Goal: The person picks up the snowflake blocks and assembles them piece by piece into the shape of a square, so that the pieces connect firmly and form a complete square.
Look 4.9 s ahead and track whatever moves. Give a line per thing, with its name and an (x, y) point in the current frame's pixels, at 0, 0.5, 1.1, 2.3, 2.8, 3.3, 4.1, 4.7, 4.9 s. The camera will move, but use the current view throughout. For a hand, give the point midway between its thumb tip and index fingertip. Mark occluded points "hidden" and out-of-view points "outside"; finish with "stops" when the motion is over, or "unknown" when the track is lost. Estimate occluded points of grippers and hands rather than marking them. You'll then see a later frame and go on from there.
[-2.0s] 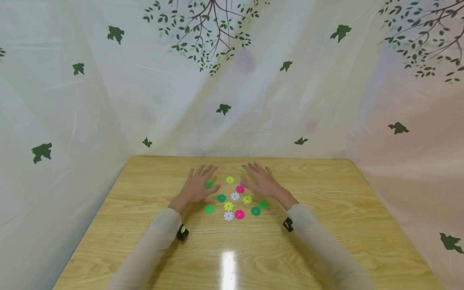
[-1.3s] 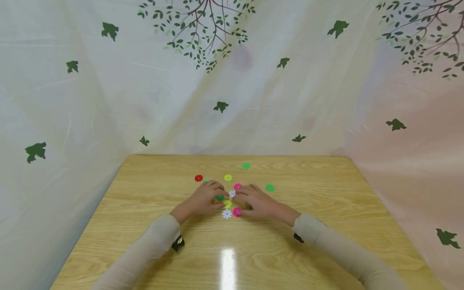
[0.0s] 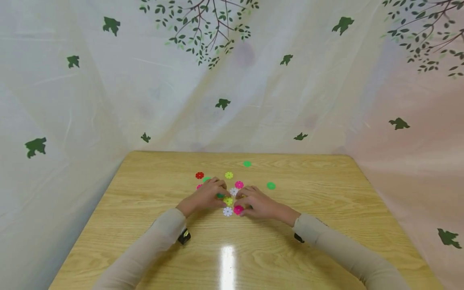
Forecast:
yellow snowflake block: (228, 201) (228, 200) (226, 186) (229, 166) stops
pink snowflake block: (239, 209) (239, 209) (242, 190) (237, 165) (239, 166) (236, 166) stops
left hand: (230, 202) (229, 201) (227, 188) (229, 167) (232, 167) (232, 165) (234, 168) stops
right hand: (238, 212) (239, 212) (241, 191) (238, 164) (239, 164) (238, 165) stops

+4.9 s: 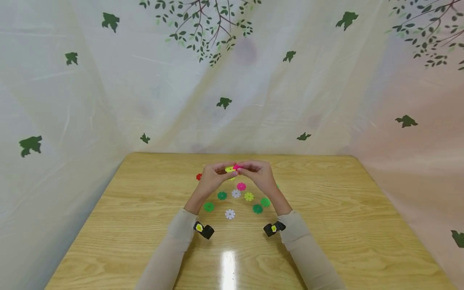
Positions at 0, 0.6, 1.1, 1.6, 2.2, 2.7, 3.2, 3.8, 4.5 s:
yellow snowflake block: (230, 169) (223, 170) (220, 169) (220, 169) (221, 169) (219, 169) (220, 168) (223, 163) (224, 162)
pink snowflake block: (236, 168) (231, 170) (228, 166) (228, 167) (229, 167) (227, 166) (227, 166) (230, 160) (232, 159)
yellow snowflake block: (249, 197) (249, 197) (249, 197) (249, 197) (249, 195) (249, 194) (246, 186) (244, 163) (242, 159)
left hand: (239, 169) (233, 171) (231, 166) (231, 167) (231, 167) (230, 167) (231, 166) (233, 161) (235, 159)
right hand: (239, 168) (240, 169) (248, 188) (247, 196) (249, 198) (249, 197) (246, 186) (245, 162) (243, 157)

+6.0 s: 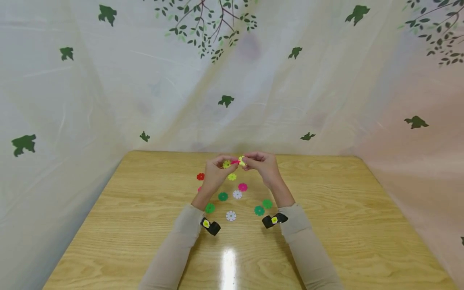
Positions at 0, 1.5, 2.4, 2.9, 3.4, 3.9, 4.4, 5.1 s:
yellow snowflake block: (226, 164) (223, 162) (218, 164) stops
pink snowflake block: (234, 163) (230, 160) (224, 161) stops
yellow snowflake block: (242, 161) (237, 160) (232, 161) stops
pink snowflake block: (243, 187) (243, 187) (243, 187) (243, 187) (242, 187) (244, 187) (243, 177) (244, 161)
right hand: (244, 157) (241, 157) (238, 165) (242, 181) (241, 187) (244, 187) (243, 175) (244, 160)

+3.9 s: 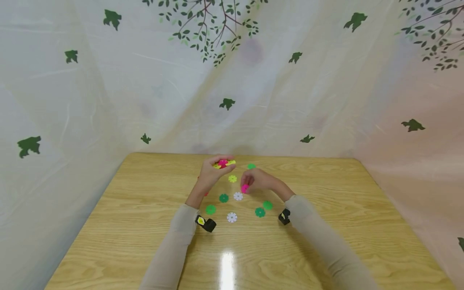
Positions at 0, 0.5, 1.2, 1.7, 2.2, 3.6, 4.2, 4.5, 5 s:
pink snowflake block: (244, 188) (244, 179) (245, 163) (242, 162) (242, 162) (241, 164) (237, 161) stops
right hand: (245, 189) (243, 177) (245, 162) (242, 161) (243, 161) (242, 161) (244, 161) (248, 179) (257, 208)

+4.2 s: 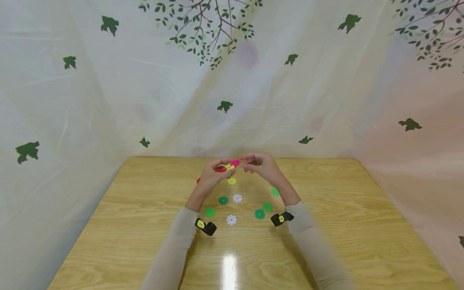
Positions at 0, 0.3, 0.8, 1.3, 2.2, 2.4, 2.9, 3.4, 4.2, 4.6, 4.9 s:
dark green snowflake block: (260, 214) (260, 214) (260, 214) (259, 213) (252, 201) (249, 193) (248, 165) (247, 160) (246, 162) stops
right hand: (242, 163) (246, 181) (256, 210) (259, 214) (251, 199) (249, 189) (249, 164) (248, 156) (247, 158) stops

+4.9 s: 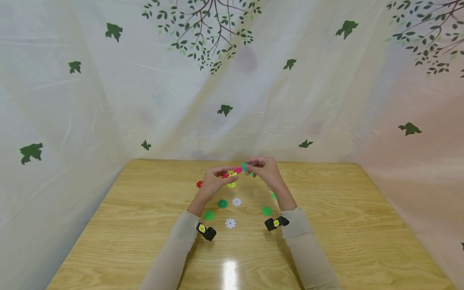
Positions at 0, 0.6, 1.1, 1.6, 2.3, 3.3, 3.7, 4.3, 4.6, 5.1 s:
pink snowflake block: (225, 176) (225, 175) (225, 176) (225, 176) (226, 183) (219, 184) stops
yellow snowflake block: (231, 172) (231, 173) (232, 172) (231, 173) (233, 179) (225, 179) (223, 177) stops
pink snowflake block: (238, 170) (238, 169) (237, 170) (238, 171) (237, 172) (230, 171) (227, 170) stops
dark green snowflake block: (245, 168) (245, 167) (245, 168) (243, 170) (241, 168) (230, 165) (227, 164) stops
white snowflake block: (236, 202) (236, 202) (236, 202) (236, 202) (236, 202) (236, 202) (236, 202) (235, 202) (237, 201) (238, 192)
left hand: (238, 172) (238, 172) (238, 173) (239, 174) (236, 168) (230, 166) (228, 164) (225, 162) stops
right hand: (245, 163) (245, 163) (245, 163) (245, 165) (243, 164) (239, 179) (237, 197) (236, 203) (238, 203) (238, 192)

